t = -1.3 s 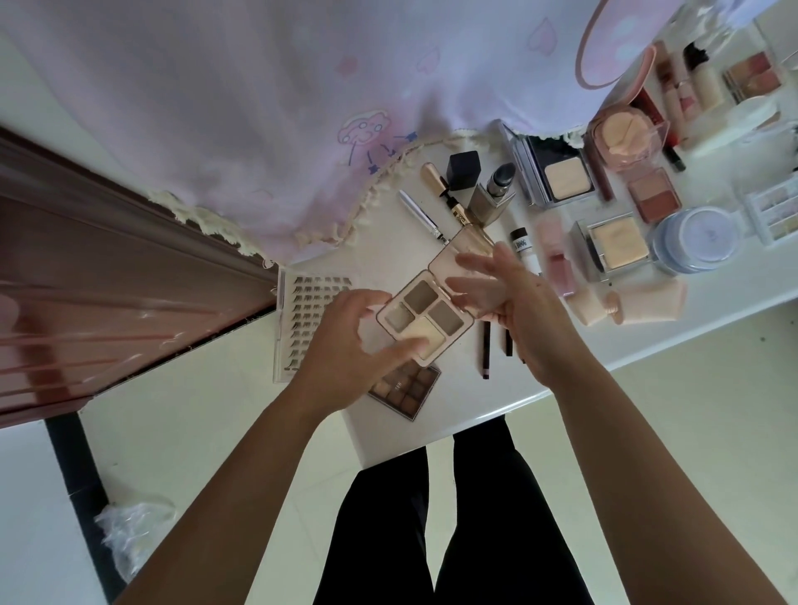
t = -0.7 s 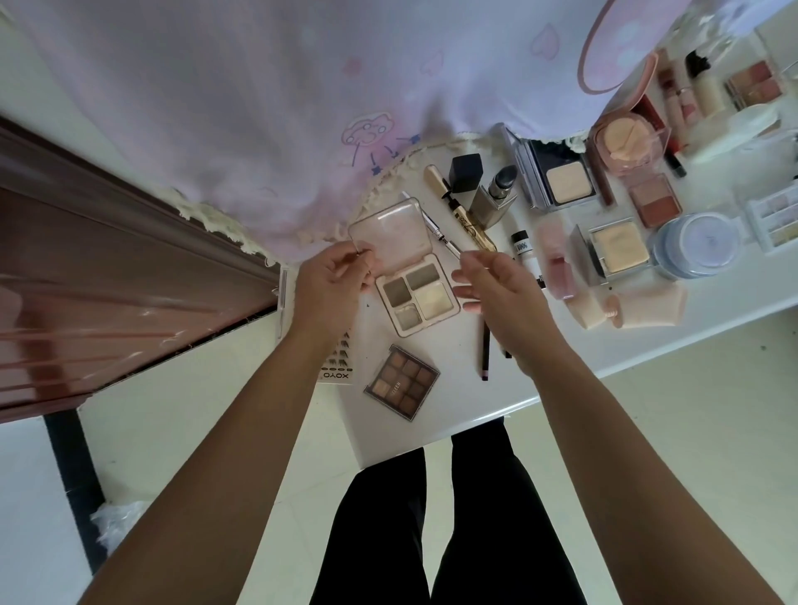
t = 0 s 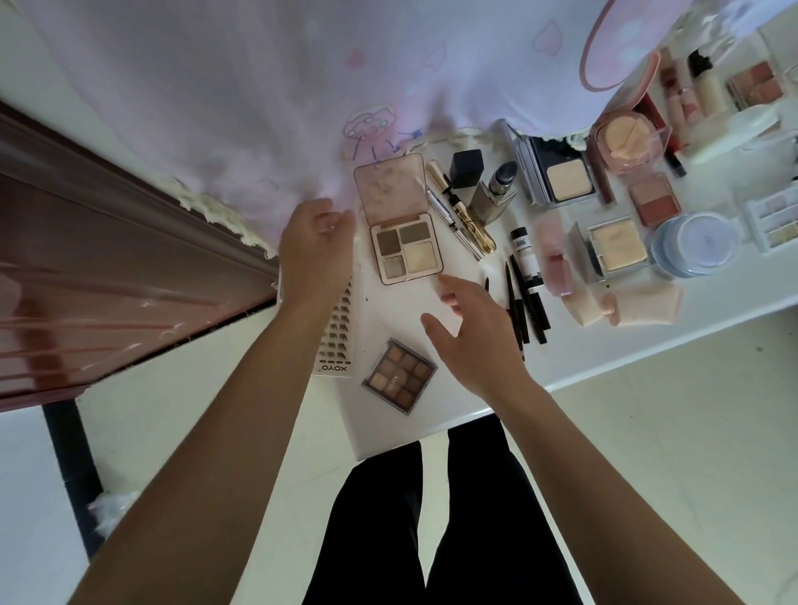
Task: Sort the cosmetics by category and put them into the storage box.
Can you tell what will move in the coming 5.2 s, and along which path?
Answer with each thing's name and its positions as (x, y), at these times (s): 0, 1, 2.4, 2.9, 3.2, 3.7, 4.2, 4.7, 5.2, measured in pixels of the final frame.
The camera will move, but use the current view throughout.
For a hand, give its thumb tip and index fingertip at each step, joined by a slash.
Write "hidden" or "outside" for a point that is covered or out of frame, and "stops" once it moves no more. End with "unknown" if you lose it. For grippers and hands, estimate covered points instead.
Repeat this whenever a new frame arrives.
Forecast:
dark nine-pan eyeshadow palette: (399, 375) (394, 338) (385, 333) (438, 342) (447, 313) (454, 313) stops
clear false eyelash case: (329, 327) (329, 327) (329, 327) (329, 327) (329, 327) (329, 327) (311, 330) (321, 367) (221, 411)
left hand: (351, 210)/(338, 205) (394, 342)/(388, 307) (367, 297)/(411, 312) (412, 328)/(416, 306) (420, 304)/(411, 284) (397, 294)/(385, 271) (310, 318)/(305, 308) (314, 349)/(329, 334) (294, 345)/(308, 322)
right hand: (427, 314)/(438, 276) (392, 371)/(428, 337) (433, 296)/(430, 269) (465, 271)/(466, 253) (472, 282)/(472, 261) (473, 280)/(475, 259) (393, 324)/(391, 308) (403, 311)/(392, 347) (368, 335)/(379, 275)

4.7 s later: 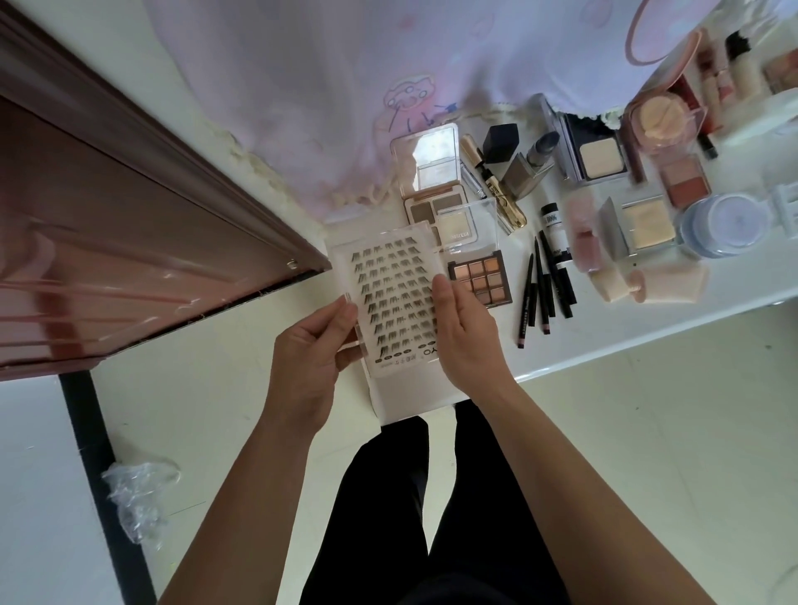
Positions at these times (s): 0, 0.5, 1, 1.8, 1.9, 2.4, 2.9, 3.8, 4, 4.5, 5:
clear false eyelash case: (391, 299) (381, 273) (265, 310) hidden hidden hidden hidden hidden hidden (488, 425) (463, 350)
left hand: (353, 309)/(364, 297) (339, 300)/(351, 280) (255, 263)/(243, 189) unknown
right hand: (440, 276)/(425, 313) (413, 290)/(424, 234) (305, 381)/(302, 288) unknown

